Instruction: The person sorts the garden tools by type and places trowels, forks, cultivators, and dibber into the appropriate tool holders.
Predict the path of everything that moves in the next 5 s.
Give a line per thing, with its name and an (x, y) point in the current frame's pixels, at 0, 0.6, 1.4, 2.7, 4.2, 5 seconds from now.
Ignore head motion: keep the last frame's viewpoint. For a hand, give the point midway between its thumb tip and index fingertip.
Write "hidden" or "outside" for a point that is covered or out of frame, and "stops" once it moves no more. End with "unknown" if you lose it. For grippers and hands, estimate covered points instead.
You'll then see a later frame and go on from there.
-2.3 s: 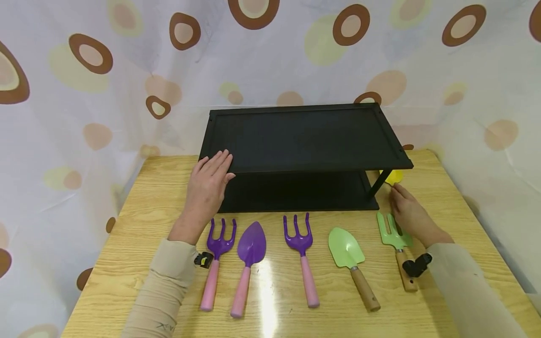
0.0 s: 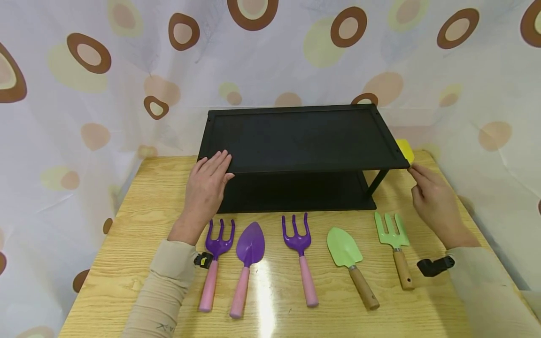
yellow trowel with wooden handle: (409, 164) (414, 150) (393, 137) (371, 132) stops
right hand: (414, 175) (421, 162) (399, 149) (374, 145) (376, 144) (411, 163)

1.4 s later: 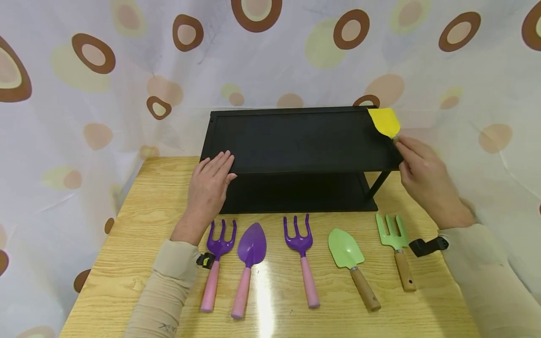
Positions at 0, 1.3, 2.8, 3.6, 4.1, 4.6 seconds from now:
yellow trowel with wooden handle: (395, 139) (373, 134) stops
right hand: (401, 150) (376, 147) (378, 145) (413, 164) (426, 187) (429, 209)

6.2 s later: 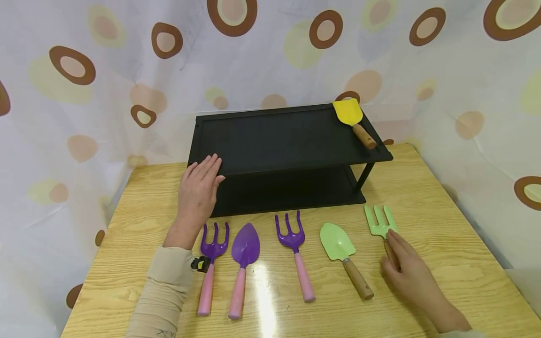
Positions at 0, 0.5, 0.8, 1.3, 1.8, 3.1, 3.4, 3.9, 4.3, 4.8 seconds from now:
green fork with wooden handle: (386, 238) (387, 238) (387, 238) (390, 238) (385, 232) (355, 198) (349, 192) (343, 185) (340, 181) (337, 177)
right hand: (386, 240) (386, 245) (387, 245) (392, 246) (390, 242) (360, 207) (355, 200) (345, 192) (341, 187) (339, 184)

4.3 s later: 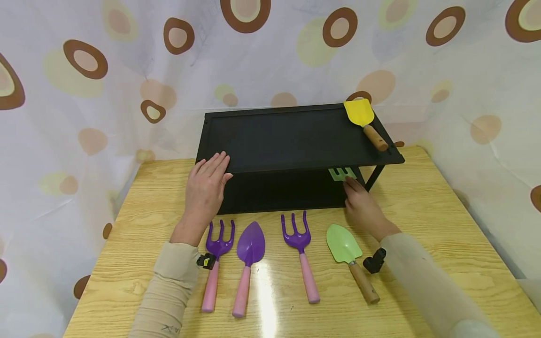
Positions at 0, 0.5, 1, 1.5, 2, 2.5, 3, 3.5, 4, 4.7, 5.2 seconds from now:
right hand: (349, 188) (347, 186) (346, 184) (345, 182) (348, 188) (362, 202) (369, 219) (371, 240) (361, 257) (355, 269) (356, 268)

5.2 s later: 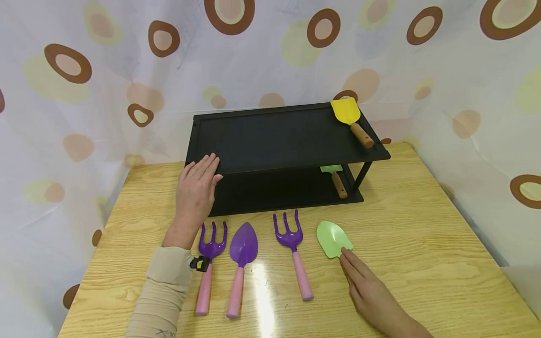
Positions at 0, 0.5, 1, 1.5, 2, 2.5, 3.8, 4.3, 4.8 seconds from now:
green trowel with wooden handle: (342, 256) (345, 252) (347, 248) (355, 236) (361, 221) (362, 206) (328, 150) (319, 135) (310, 127)
right hand: (347, 264) (347, 259) (350, 258) (360, 247) (367, 236) (370, 221) (334, 167) (323, 148) (310, 140)

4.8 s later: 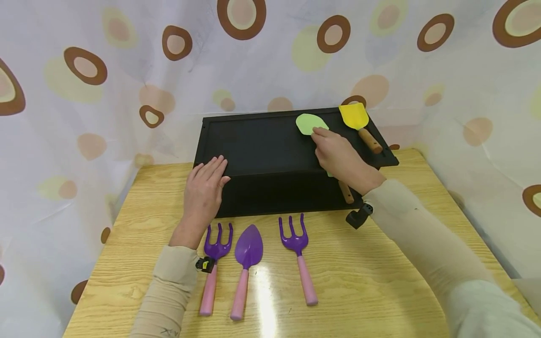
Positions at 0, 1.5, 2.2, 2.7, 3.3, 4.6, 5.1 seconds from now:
right hand: (318, 144) (329, 143) (380, 141) (382, 152) (376, 153) unknown

